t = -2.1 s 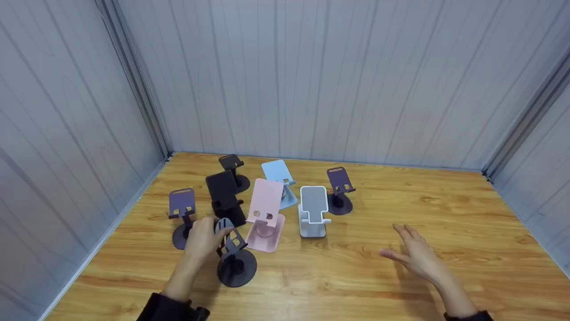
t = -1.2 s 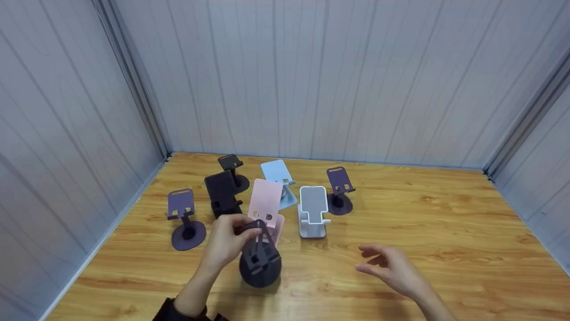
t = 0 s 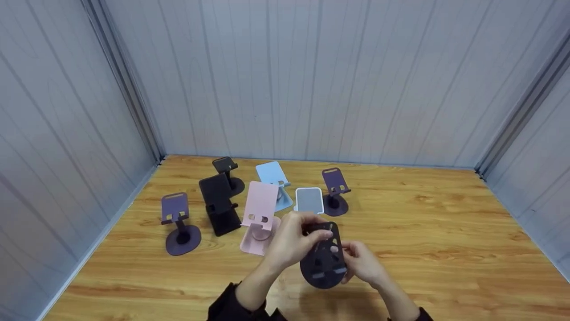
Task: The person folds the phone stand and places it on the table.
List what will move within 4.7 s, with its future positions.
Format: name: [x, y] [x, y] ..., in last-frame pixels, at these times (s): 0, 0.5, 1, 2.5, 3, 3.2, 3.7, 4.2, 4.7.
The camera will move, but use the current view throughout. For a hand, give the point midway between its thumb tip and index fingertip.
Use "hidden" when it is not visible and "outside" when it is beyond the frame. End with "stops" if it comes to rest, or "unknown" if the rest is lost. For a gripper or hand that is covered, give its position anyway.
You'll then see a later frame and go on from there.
black slotted phone stand with round base: [323, 255] [331, 242] [337, 235] [348, 245] [344, 243] [344, 243] [344, 243] [347, 239] [349, 238]
left hand: [328, 228] [330, 213] [325, 217] [336, 239] [332, 235] [330, 234] [333, 234] [330, 219] [335, 223]
right hand: [325, 250] [337, 239] [342, 233] [353, 231] [350, 229] [352, 227] [348, 230] [353, 227] [356, 226]

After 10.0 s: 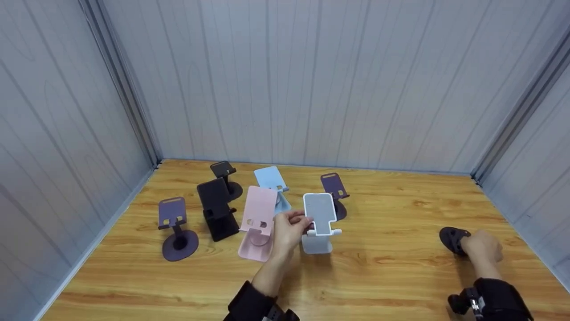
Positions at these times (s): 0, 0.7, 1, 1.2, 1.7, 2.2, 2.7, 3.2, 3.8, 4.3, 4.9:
white phone stand with grey pad: [319, 223] [335, 227] [339, 229] [343, 230] [344, 232] [338, 233] [333, 237] [332, 241] [333, 239] [337, 240] [346, 234]
left hand: [306, 214] [323, 219] [327, 220] [329, 222] [333, 226] [329, 229] [322, 228] [320, 225] [320, 210] [321, 214] [336, 224]
right hand: [466, 240] [367, 241] [348, 249] [339, 251] [338, 251] [334, 253] [333, 256] [332, 259] [335, 255] [339, 254] [349, 244]

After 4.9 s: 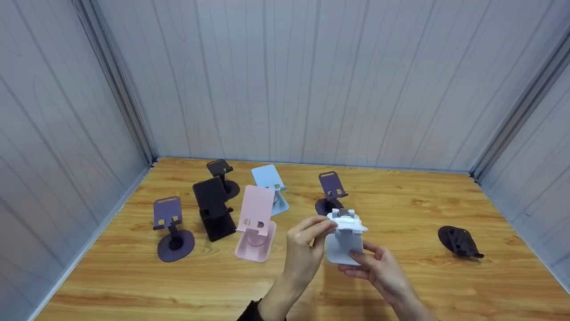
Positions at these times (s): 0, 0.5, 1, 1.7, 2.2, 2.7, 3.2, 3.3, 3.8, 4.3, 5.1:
white phone stand with grey pad: [345, 235] [352, 233] [352, 232] [355, 230] [352, 228] [350, 227] [370, 226] [376, 226] [408, 228] [415, 234] [415, 234]
pink phone stand: [256, 223] [256, 223] [256, 223] [256, 223] [256, 223] [256, 223] [256, 223] [256, 223] [259, 221] [258, 224] [268, 230]
left hand: [334, 225] [339, 231] [338, 237] [334, 223] [337, 230] [336, 231] [305, 217] [292, 210] [252, 200] [246, 202] [257, 211]
right hand: [347, 245] [355, 238] [362, 232] [360, 236] [353, 237] [355, 237] [376, 236] [384, 235] [420, 238] [434, 241] [431, 245]

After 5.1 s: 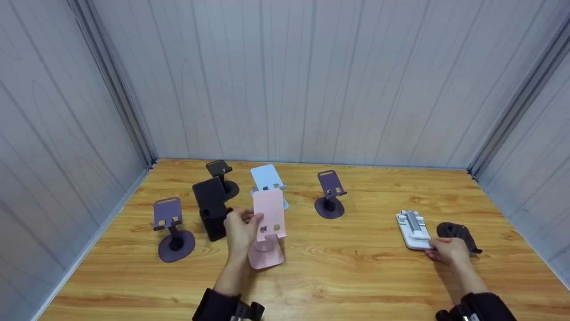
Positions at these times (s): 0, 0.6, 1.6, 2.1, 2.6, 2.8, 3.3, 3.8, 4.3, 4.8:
pink phone stand: [268, 228] [301, 227] [339, 243] [348, 247] [350, 246] [350, 245] [351, 250] [353, 253] [353, 255] [346, 249]
left hand: [257, 210] [288, 209] [328, 222] [336, 228] [338, 229] [337, 232] [336, 242] [335, 249] [337, 249] [332, 239]
right hand: [430, 242] [392, 227] [341, 247] [349, 249] [353, 248] [354, 245] [354, 246] [357, 244] [358, 247] [357, 232]

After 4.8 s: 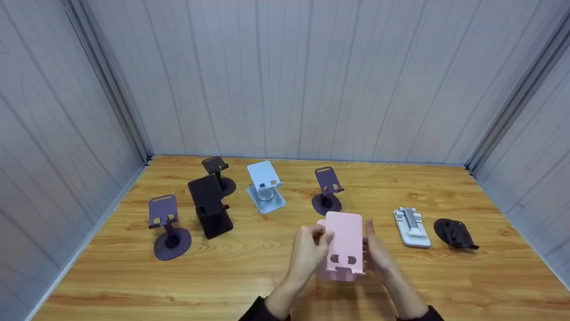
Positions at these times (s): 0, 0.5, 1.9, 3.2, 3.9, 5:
left hand: [328, 237] [329, 235] [335, 227] [326, 225] [329, 226] unknown
right hand: [354, 229] [350, 232] [360, 228] [356, 227] [350, 244] unknown

